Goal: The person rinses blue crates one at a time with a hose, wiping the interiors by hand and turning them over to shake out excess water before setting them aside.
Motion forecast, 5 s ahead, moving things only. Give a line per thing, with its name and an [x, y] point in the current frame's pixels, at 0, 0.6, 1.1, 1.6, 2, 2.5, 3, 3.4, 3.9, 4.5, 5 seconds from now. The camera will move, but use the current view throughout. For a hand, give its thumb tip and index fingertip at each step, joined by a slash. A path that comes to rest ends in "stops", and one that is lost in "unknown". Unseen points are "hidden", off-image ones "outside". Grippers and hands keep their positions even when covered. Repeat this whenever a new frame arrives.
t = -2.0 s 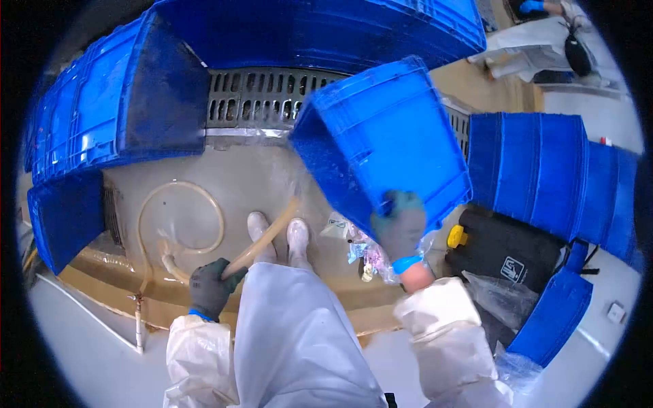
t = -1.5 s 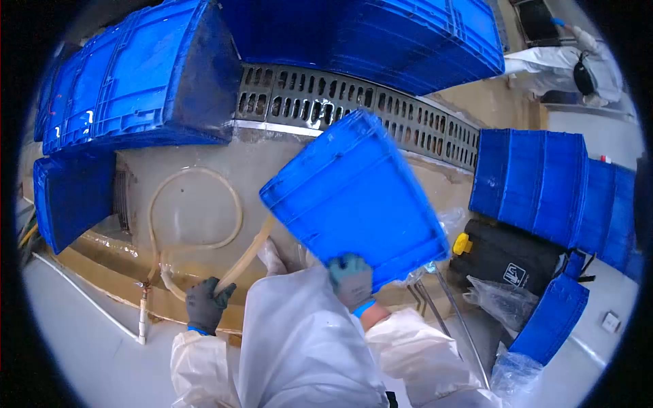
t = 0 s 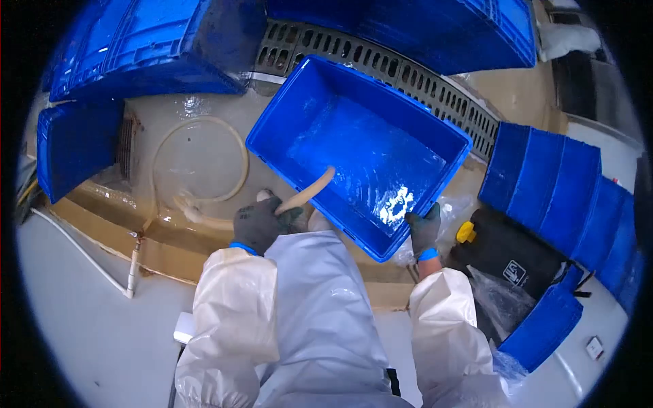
beige rubber hose: [296, 201] [331, 170] [267, 183] [231, 207] [254, 191] [227, 184] [148, 207] [114, 219] [106, 138] [129, 207] [87, 117]
blue plastic crate: [359, 155] [371, 154] [433, 134] [369, 184] [450, 134] [478, 179] [485, 177] stops
left hand: [296, 212]/[280, 214] [330, 185]/[310, 187] [256, 212]/[241, 217] [219, 241]/[208, 246] [241, 225]/[224, 230] [220, 222]/[207, 233] [151, 257]/[149, 260] [120, 273]/[125, 280] [118, 195]/[115, 194] [121, 269]/[123, 260] [62, 186]/[73, 181]
right hand: [409, 215]/[420, 202] [426, 206]/[433, 189] [426, 189]/[429, 177] [347, 250]/[347, 239] [470, 187]/[475, 167] [500, 226]/[516, 221] [339, 105]/[345, 74] [151, 63]/[152, 24] [107, 46]/[113, 67] [156, 69]/[138, 100] outside

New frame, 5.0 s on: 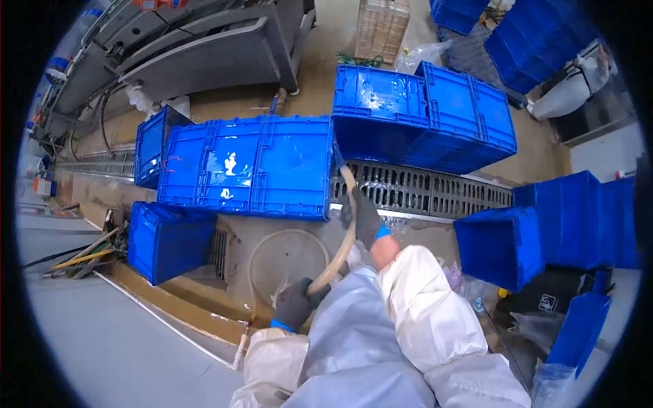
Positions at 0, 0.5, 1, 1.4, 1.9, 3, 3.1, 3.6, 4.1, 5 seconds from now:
beige rubber hose: [337, 262] [336, 255] [282, 264] [271, 291] [257, 307] [373, 289] [387, 288] [359, 281] [411, 275] [372, 277]
blue plastic crate: [294, 167] [294, 167] [299, 164] [303, 164] [347, 202] [395, 247] [397, 250] [396, 256] [397, 255] [405, 247]
left hand: [328, 289]/[315, 287] [327, 287]/[313, 287] [286, 304]/[283, 311] [274, 328]/[272, 332] [263, 341]/[260, 345] [375, 301]/[362, 302] [386, 301]/[372, 302] [364, 293]/[351, 297] [407, 285]/[400, 285] [369, 289]/[358, 292]
right hand: [356, 184]/[344, 198] [347, 184]/[336, 199] [300, 213]/[306, 189] [317, 208]/[309, 190] [359, 261]/[357, 239] [437, 271]/[440, 261] [440, 274]/[444, 265] [442, 280]/[445, 273] [439, 283]/[443, 277] [453, 258]/[454, 253]

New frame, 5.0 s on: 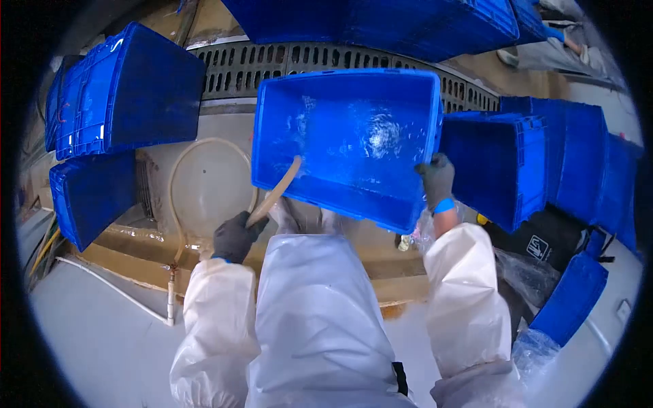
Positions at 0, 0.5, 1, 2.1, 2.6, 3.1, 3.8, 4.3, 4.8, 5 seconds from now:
beige rubber hose: [271, 199] [211, 206] [199, 221] [252, 257] [232, 212] [220, 208] [217, 237] [203, 256] [195, 250] [188, 244]
blue plastic crate: [347, 148] [366, 142] [339, 197] [353, 201] [374, 157] [436, 167] [469, 147] [477, 145] stops
blue plastic crate: [408, 22] [408, 22] [408, 22] [408, 22] [408, 22] [408, 22] [408, 22] outside [320, 11] [315, 41]
left hand: [265, 221]/[253, 224] [203, 233]/[197, 239] [187, 255]/[183, 253] [205, 314]/[191, 310] [198, 287]/[196, 289] [198, 281]/[194, 286] [215, 284]/[205, 283] [210, 301]/[206, 303] [204, 303]/[201, 308] [192, 295]/[189, 302]
right hand: [418, 168]/[420, 160] [368, 214]/[366, 204] [327, 284]/[328, 275] [333, 276]/[331, 269] [370, 209]/[369, 203] [432, 216]/[433, 213] [483, 137]/[493, 130] [300, 15]/outside [317, 47]/[309, 30] [312, 99]/[305, 79]

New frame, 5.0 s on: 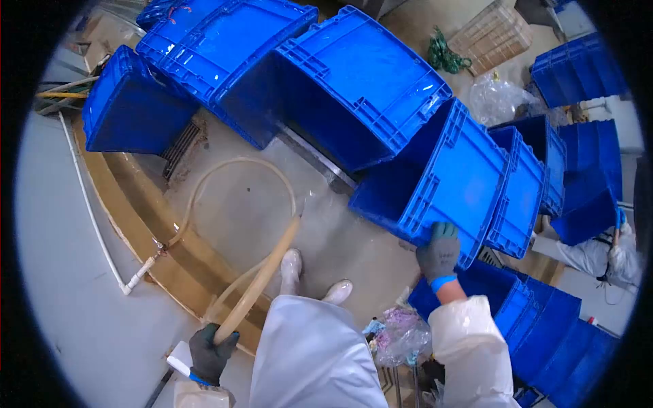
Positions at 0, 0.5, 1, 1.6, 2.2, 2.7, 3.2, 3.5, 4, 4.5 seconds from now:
beige rubber hose: [257, 286] [291, 302] [338, 336] [336, 312] [384, 308] [288, 300] [358, 328] [307, 298] [259, 240] [222, 244]
blue plastic crate: [437, 182] [399, 259] [378, 271] [364, 276] [368, 278] [370, 283] [379, 276] [412, 287] [362, 286] [311, 289]
left hand: [237, 335]/[227, 337] [261, 343]/[246, 341] [300, 364]/[283, 356] [321, 331]/[309, 322] [377, 326]/[364, 320] [289, 316]/[269, 309] [339, 345]/[322, 335] [287, 324]/[268, 313] [230, 267]/[224, 268] [183, 269]/[181, 273]
right hand: [428, 243]/[435, 228] [357, 292]/[386, 271] [399, 319]/[414, 299] [405, 324]/[417, 313] [414, 321]/[420, 314] [410, 323]/[415, 317] [424, 310]/[427, 306] [422, 316]/[428, 313] [311, 326]/[318, 324] [259, 338]/[264, 332]

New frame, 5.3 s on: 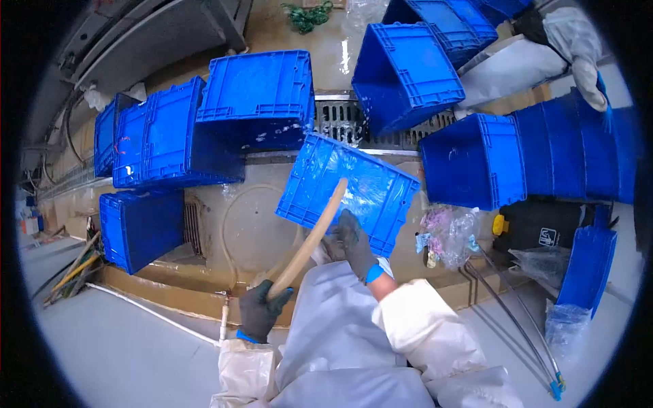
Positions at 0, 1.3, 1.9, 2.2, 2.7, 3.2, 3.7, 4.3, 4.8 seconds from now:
beige rubber hose: [306, 250] [436, 224] [454, 212] [444, 206] [440, 229] [410, 255] [267, 249] [281, 269] [333, 266]
left hand: [291, 293]/[278, 294] [426, 257]/[413, 256] [446, 234]/[432, 233] [432, 244]/[417, 243] [420, 261]/[405, 261] [391, 285]/[380, 277] [271, 282]/[269, 283] [275, 302]/[270, 301] [331, 277]/[324, 279]
right hand: [339, 224]/[338, 218] [427, 162]/[424, 170] [437, 166]/[435, 173] [427, 155]/[423, 163] [433, 176]/[428, 182] [426, 207]/[420, 209] [330, 251]/[333, 234] [362, 195]/[362, 187] [383, 181]/[385, 172]

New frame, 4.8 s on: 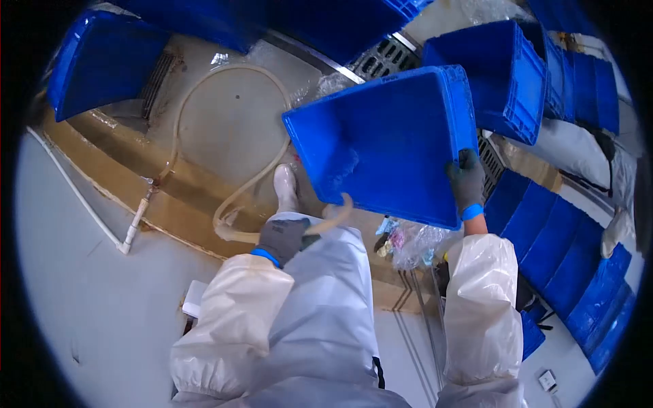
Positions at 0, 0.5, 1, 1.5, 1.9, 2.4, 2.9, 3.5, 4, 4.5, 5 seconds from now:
beige rubber hose: [326, 224] [431, 223] [380, 212] [330, 224] [378, 235] [256, 161] [231, 158] [295, 151] [352, 160] [449, 191] [492, 246]
blue plastic crate: [386, 145] [389, 144] [389, 147] [378, 165] [378, 163] [433, 161] [397, 164] [443, 209] [494, 205] [578, 237] [578, 237]
left hand: [317, 238]/[304, 233] [407, 240]/[391, 229] [367, 232]/[355, 224] [320, 243]/[303, 238] [357, 252]/[340, 244] [237, 205]/[230, 206] [211, 213]/[209, 219] [268, 206]/[258, 214] [331, 215]/[320, 221] [435, 246]/[421, 246] [446, 281]/[430, 270]
right hand: [452, 164]/[458, 156] [451, 161]/[456, 153] [459, 163]/[462, 158] [445, 192]/[449, 186] [444, 192]/[446, 188] [392, 172]/[400, 168] [440, 188]/[445, 187] [453, 254]/[447, 255] [495, 243]/[493, 249] [488, 194]/[476, 190] [544, 181]/[533, 179]

